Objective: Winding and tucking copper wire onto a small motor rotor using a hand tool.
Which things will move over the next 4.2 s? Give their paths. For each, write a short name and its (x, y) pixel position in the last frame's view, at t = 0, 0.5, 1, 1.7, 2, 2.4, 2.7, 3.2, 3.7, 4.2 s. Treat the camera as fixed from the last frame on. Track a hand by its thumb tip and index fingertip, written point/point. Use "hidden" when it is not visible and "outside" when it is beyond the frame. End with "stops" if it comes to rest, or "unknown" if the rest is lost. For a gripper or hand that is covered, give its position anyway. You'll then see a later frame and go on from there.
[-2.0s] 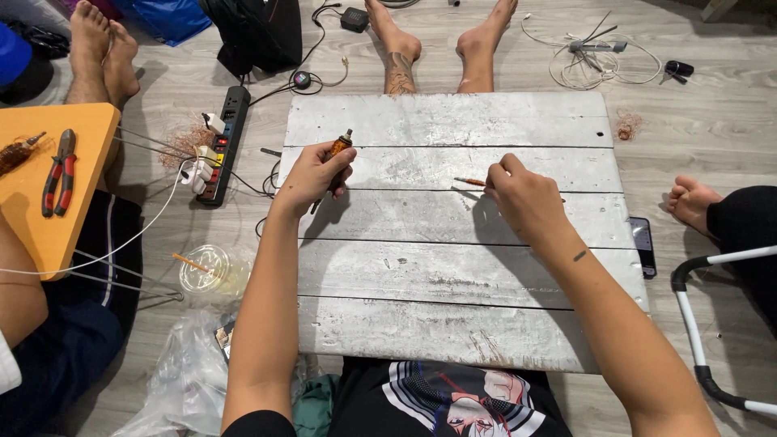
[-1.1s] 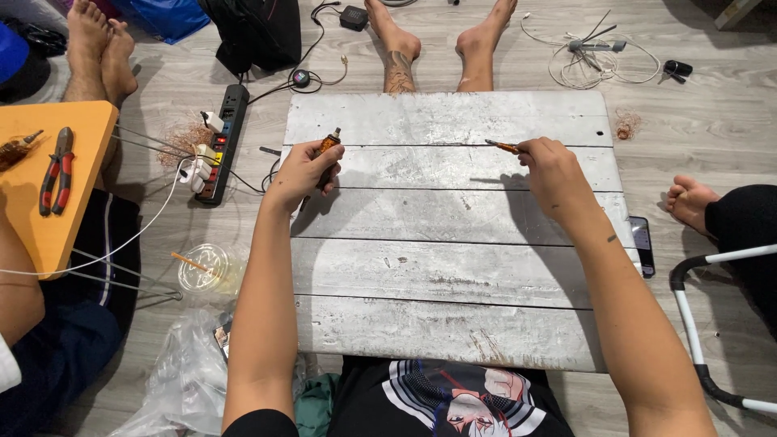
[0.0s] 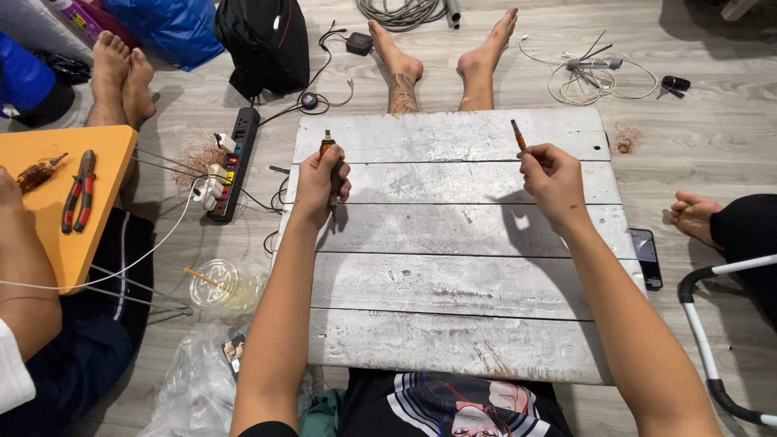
small motor rotor with copper windings: (330, 170) (305, 169) (322, 169) (301, 169) (322, 170) (366, 183) (368, 185) (374, 187) (397, 206) (410, 229)
thin metal rod wrapped in copper wire: (528, 159) (534, 195) (552, 162) (546, 183) (539, 194) (534, 194) stops
left hand: (336, 145)/(341, 159) (311, 141)/(317, 154) (329, 144)/(334, 156) (305, 142)/(310, 156) (327, 140)/(331, 154) (383, 163)/(381, 176) (389, 166)/(385, 181) (396, 171)/(389, 188) (428, 203)/(421, 209) (434, 248)/(423, 250)
right hand: (526, 159)/(523, 156) (519, 193)/(521, 191) (543, 151)/(548, 156) (526, 188)/(531, 177) (513, 198)/(518, 194) (511, 199)/(508, 187) (517, 193)/(509, 171) (627, 68)/(704, 25) (438, 225)/(441, 179) (441, 237)/(443, 236)

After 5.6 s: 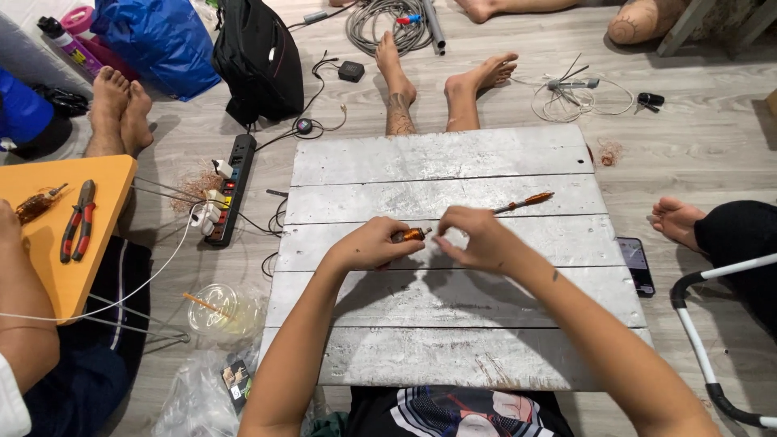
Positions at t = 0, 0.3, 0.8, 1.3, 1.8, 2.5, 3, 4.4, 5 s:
small motor rotor with copper windings: (393, 238) (393, 245) (396, 249) (396, 250) (392, 236) (396, 248) (396, 249) (397, 234) (404, 266)
thin metal rod wrapped in copper wire: (511, 206) (511, 206) (511, 206) (511, 206) (511, 206) (511, 206) (511, 206) (464, 234) (476, 220)
left hand: (416, 247)/(404, 258) (420, 256)/(401, 267) (422, 261)/(404, 270) (424, 261)/(408, 268) (419, 243)/(408, 252) (422, 263)/(405, 272) (421, 259)/(402, 267) (410, 251)/(408, 221) (419, 275)/(412, 258)
right hand: (440, 239)/(447, 237) (513, 131)/(538, 128) (547, 73)/(554, 78) (507, 148)/(508, 150) (426, 246)/(419, 219) (429, 253)/(433, 256) (421, 250)/(422, 245) stops

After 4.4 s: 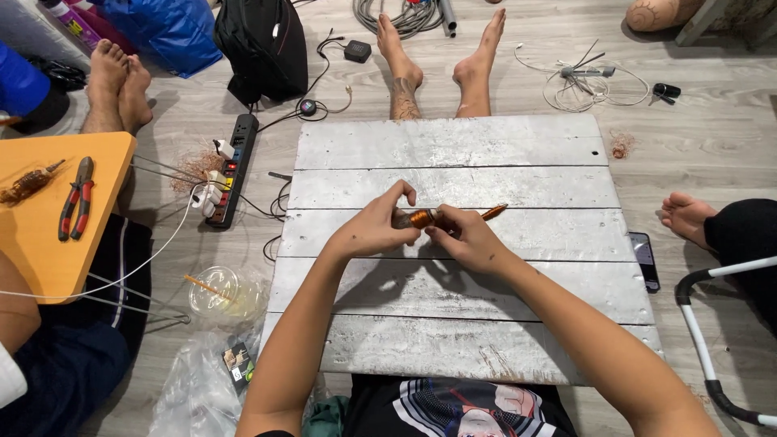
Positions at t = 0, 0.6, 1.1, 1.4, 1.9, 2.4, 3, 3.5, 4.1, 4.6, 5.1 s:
small motor rotor with copper windings: (402, 221) (409, 254) (407, 216) (398, 201) (379, 189) (371, 170) (370, 170) (372, 172) (367, 175) (369, 179) (346, 176)
thin metal rod wrapped in copper wire: (471, 222) (486, 207) (475, 223) (465, 218) (483, 217) (478, 230) (480, 191) (483, 167) (486, 196) (506, 180) (498, 207)
left hand: (416, 238)/(414, 207) (424, 263)/(416, 245) (428, 219)/(415, 233) (422, 194)/(413, 216) (396, 176)/(400, 189) (390, 161)/(393, 176) (390, 159)/(390, 180) (383, 158)/(390, 168) (388, 168)/(390, 178) (383, 169)/(389, 177) (360, 161)/(366, 170)
right hand: (431, 232)/(431, 233) (430, 234)/(431, 231) (432, 222)/(435, 220) (437, 211)/(437, 209) (454, 201)/(450, 195) (452, 218)/(437, 201) (457, 186)/(458, 177) (466, 165)/(466, 156) (474, 199)/(484, 192) (489, 172)/(500, 175) (482, 207)/(490, 203)

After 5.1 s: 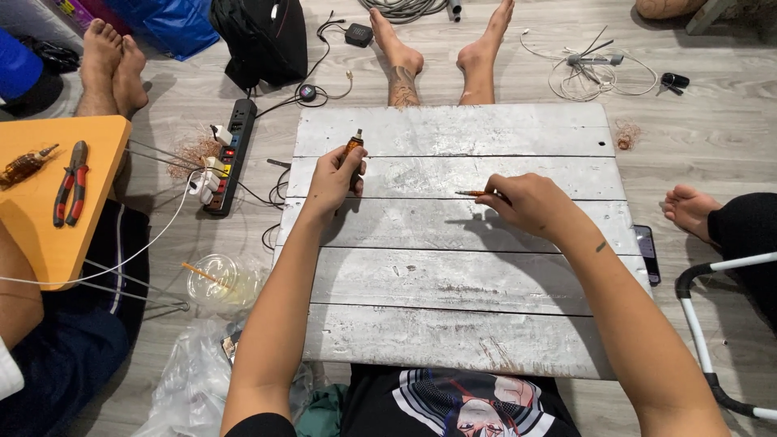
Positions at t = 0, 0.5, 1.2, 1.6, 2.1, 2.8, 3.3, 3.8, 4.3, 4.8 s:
small motor rotor with copper windings: (346, 163) (353, 164) (343, 164) (348, 167) (343, 165) (333, 162) (326, 160) (323, 159) (318, 158) (311, 159)
thin metal rod wrapped in copper wire: (503, 197) (507, 190) (520, 171) (523, 168) (525, 165) (540, 164) (547, 164) (557, 149) (574, 141) (579, 142)
left hand: (360, 147)/(367, 157) (367, 149)/(373, 160) (356, 147)/(361, 158) (362, 152)/(366, 162) (353, 146)/(361, 157) (335, 138)/(345, 149) (326, 135)/(337, 145) (323, 134)/(334, 144) (319, 132)/(330, 143) (310, 134)/(322, 146)
right hand: (486, 196)/(494, 193) (494, 187)/(497, 185) (507, 170)/(521, 166) (508, 165)/(515, 171) (512, 157)/(521, 152) (519, 155)/(534, 143) (527, 151)/(540, 143) (539, 144)/(554, 136) (559, 131)/(576, 124) (573, 126)/(581, 129)

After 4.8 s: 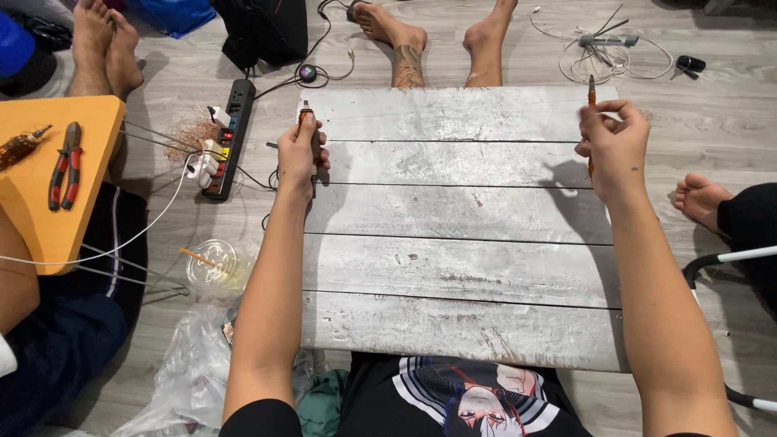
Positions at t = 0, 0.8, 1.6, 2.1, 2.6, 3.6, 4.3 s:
small motor rotor with copper windings: (310, 141) (306, 139) (404, 192) (409, 196) (444, 244) (425, 192) (431, 228)
thin metal rod wrapped in copper wire: (591, 125) (523, 189) stops
left hand: (308, 114)/(321, 127) (307, 114)/(315, 127) (432, 197)/(427, 184) (437, 202)/(435, 182) (449, 254)/(450, 213) (436, 192)/(439, 191) (443, 228)/(437, 202)
right hand: (586, 109)/(595, 112) (514, 194)/(509, 185) (502, 172)/(509, 160) (444, 214)/(444, 215) (465, 207)/(463, 204) (453, 213)/(458, 214) (462, 207)/(464, 207)

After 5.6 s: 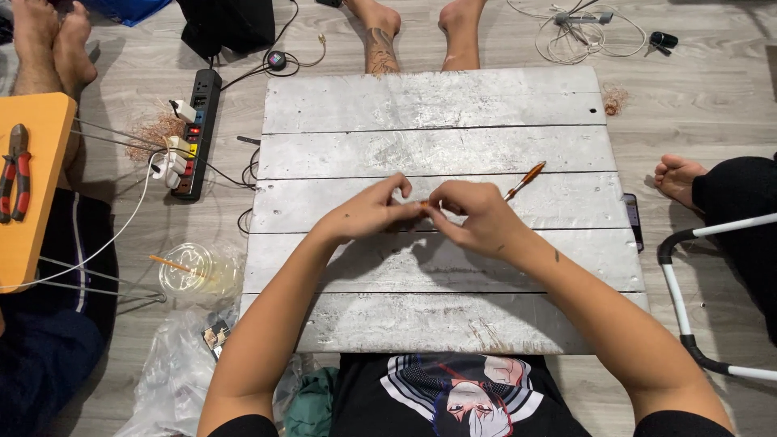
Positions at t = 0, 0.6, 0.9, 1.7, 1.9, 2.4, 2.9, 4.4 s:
small motor rotor with copper windings: (404, 212) (406, 225) (406, 219) (395, 184) (393, 180) (391, 182) (359, 160) (302, 136)
thin metal rod wrapped in copper wire: (511, 194) (489, 197) (489, 196) (478, 203) (473, 205) (477, 196) (475, 184) (497, 170)
left hand: (417, 204)/(407, 197) (417, 223)/(414, 197) (425, 217)/(408, 197) (411, 181)/(417, 185) (407, 175)/(416, 180) (407, 183)/(420, 173) (365, 147)/(378, 140) (298, 111)/(311, 112)
right hand: (434, 209)/(430, 205) (430, 205)/(431, 203) (430, 208)/(431, 205) (426, 204)/(426, 199) (426, 202)/(426, 197) (431, 193)/(429, 185) (447, 173)/(440, 164) (455, 189)/(447, 167)

